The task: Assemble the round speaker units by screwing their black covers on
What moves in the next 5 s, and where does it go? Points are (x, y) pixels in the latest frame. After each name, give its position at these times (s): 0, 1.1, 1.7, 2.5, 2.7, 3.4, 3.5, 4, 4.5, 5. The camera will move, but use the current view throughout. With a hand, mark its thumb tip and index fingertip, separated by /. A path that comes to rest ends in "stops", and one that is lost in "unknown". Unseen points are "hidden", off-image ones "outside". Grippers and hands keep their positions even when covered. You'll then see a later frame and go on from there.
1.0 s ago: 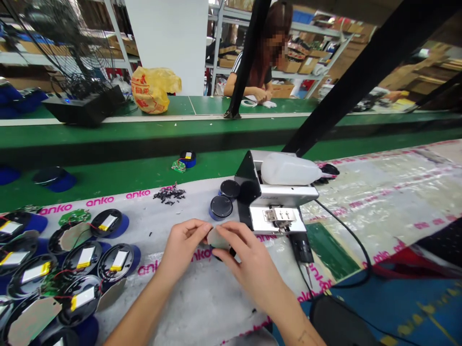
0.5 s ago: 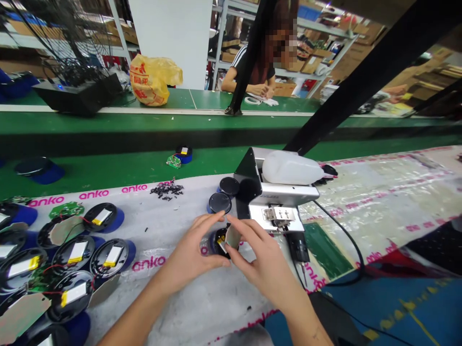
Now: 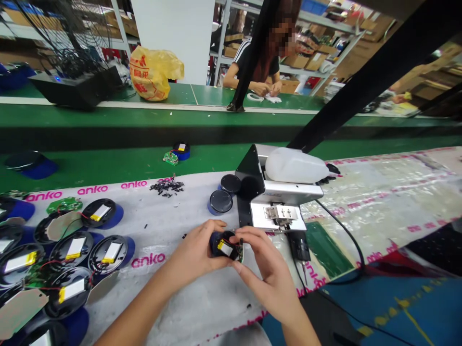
round black speaker cover: hidden hidden hidden hidden hidden hidden hidden (340, 172) (263, 263) (253, 256)
left hand: (228, 259)/(228, 238) (231, 249)/(235, 236) (225, 248)/(231, 229) (226, 242)/(230, 232) (231, 247)/(232, 236) (241, 246)/(228, 235) (242, 246)/(227, 236) (244, 249)/(229, 236) (239, 250)/(231, 236) (238, 250)/(228, 235)
right hand: (237, 258)/(235, 238) (233, 264)/(228, 238) (232, 259)/(216, 250) (229, 255)/(222, 245) (228, 255)/(222, 246) (255, 268)/(249, 249) (327, 238)/(310, 226) (326, 173)/(328, 172) (256, 280)/(252, 264) (239, 272)/(251, 241)

